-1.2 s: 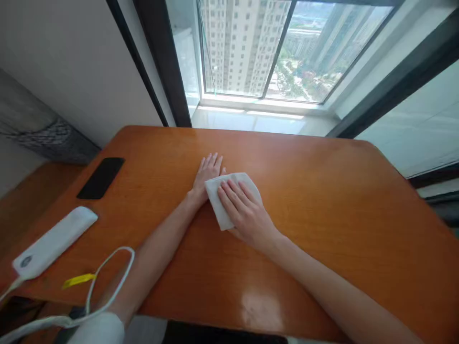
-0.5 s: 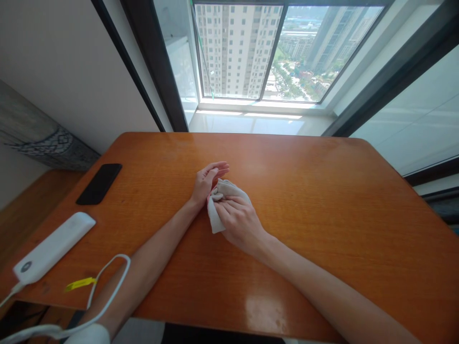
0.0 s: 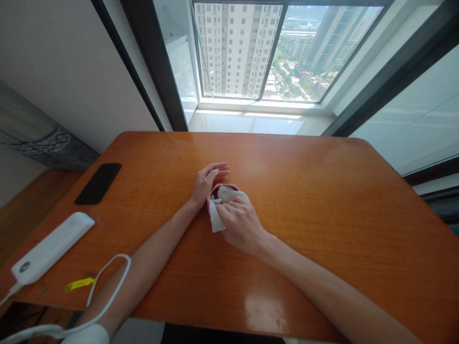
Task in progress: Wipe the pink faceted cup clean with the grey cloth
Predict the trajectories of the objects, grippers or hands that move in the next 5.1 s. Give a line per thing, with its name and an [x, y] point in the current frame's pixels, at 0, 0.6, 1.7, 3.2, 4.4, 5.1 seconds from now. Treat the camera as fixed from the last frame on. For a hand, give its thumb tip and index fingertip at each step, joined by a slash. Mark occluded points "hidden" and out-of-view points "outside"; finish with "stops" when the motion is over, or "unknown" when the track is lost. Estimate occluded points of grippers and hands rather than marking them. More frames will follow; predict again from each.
pink faceted cup: [222, 196] [241, 190] [231, 192] stops
grey cloth: [226, 203] [253, 192] [243, 209] [250, 203] stops
left hand: [221, 169]/[226, 165] [248, 218]/[249, 183] [229, 198]/[236, 174] unknown
right hand: [224, 221]/[218, 221] [248, 177]/[240, 178] [239, 216]/[246, 219] [244, 202]/[240, 191] [246, 200]/[240, 189] [242, 203]/[244, 200]

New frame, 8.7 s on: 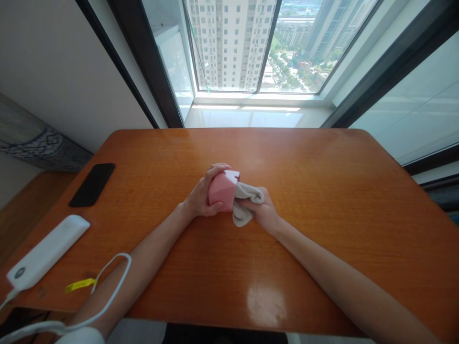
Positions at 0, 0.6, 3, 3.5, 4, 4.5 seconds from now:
left hand: [224, 213]/[227, 168] [220, 200]/[225, 163] [243, 207]/[235, 174] [228, 217]/[231, 181] [234, 217]/[231, 168] [229, 219]/[232, 180]
right hand: [236, 200]/[241, 202] [219, 213]/[220, 203] [235, 191]/[238, 187] stops

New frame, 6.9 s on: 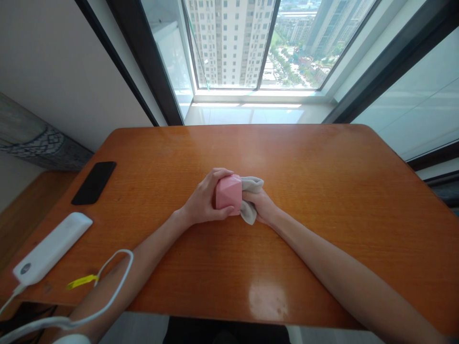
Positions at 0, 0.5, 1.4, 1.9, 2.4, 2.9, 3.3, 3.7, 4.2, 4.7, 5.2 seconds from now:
left hand: [235, 210]/[233, 175] [232, 222]/[235, 183] [234, 212]/[239, 190] [229, 181]/[232, 180] [233, 217]/[239, 195] [223, 193]/[230, 174] [234, 210]/[238, 186] [221, 185]/[229, 173] [231, 192]/[234, 181] [233, 212]/[235, 187] [227, 178]/[231, 180]
right hand: [233, 194]/[234, 187] [234, 194]/[236, 186] [231, 195]/[234, 189] [227, 201]/[231, 196] [231, 199]/[234, 193] [229, 201]/[232, 196] [231, 197]/[233, 191] [229, 202]/[232, 196] [229, 199]/[232, 194] [229, 198]/[234, 194] [226, 205]/[230, 198]

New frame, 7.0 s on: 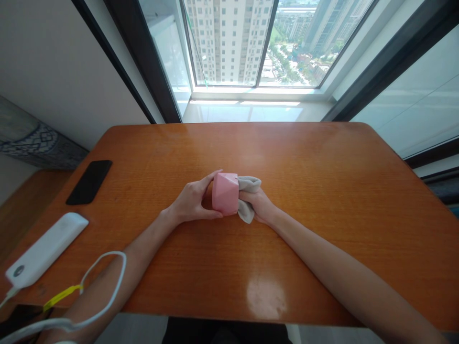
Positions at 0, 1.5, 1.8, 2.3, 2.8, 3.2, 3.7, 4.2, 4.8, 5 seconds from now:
left hand: [224, 217]/[222, 171] [222, 221]/[222, 169] [223, 228]/[223, 171] [224, 214]/[224, 171] [222, 229]/[223, 173] [225, 222]/[224, 172] [222, 230]/[222, 171] [225, 218]/[222, 170] [224, 226]/[224, 172] [227, 219]/[224, 172]

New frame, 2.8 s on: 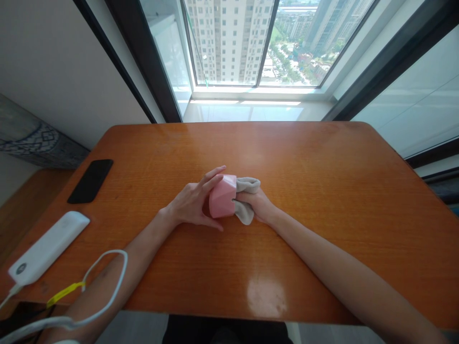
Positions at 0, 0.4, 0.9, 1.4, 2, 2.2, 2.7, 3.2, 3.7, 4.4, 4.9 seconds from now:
left hand: [223, 228]/[223, 172] [226, 221]/[225, 171] [223, 229]/[223, 170] [225, 217]/[223, 169] [225, 224]/[224, 171] [227, 217]/[224, 171] [222, 230]/[223, 176] [224, 201]/[225, 176] [217, 197]/[225, 176] [217, 198]/[225, 176] [218, 202]/[224, 176]
right hand: [229, 198]/[230, 192] [229, 198]/[230, 192] [229, 197]/[231, 191] [228, 199]/[228, 192] [229, 197]/[230, 193] [227, 200]/[228, 195] [228, 200]/[228, 194] [226, 202]/[230, 201] [226, 206]/[233, 207] [225, 208]/[234, 210] [225, 197]/[225, 192]

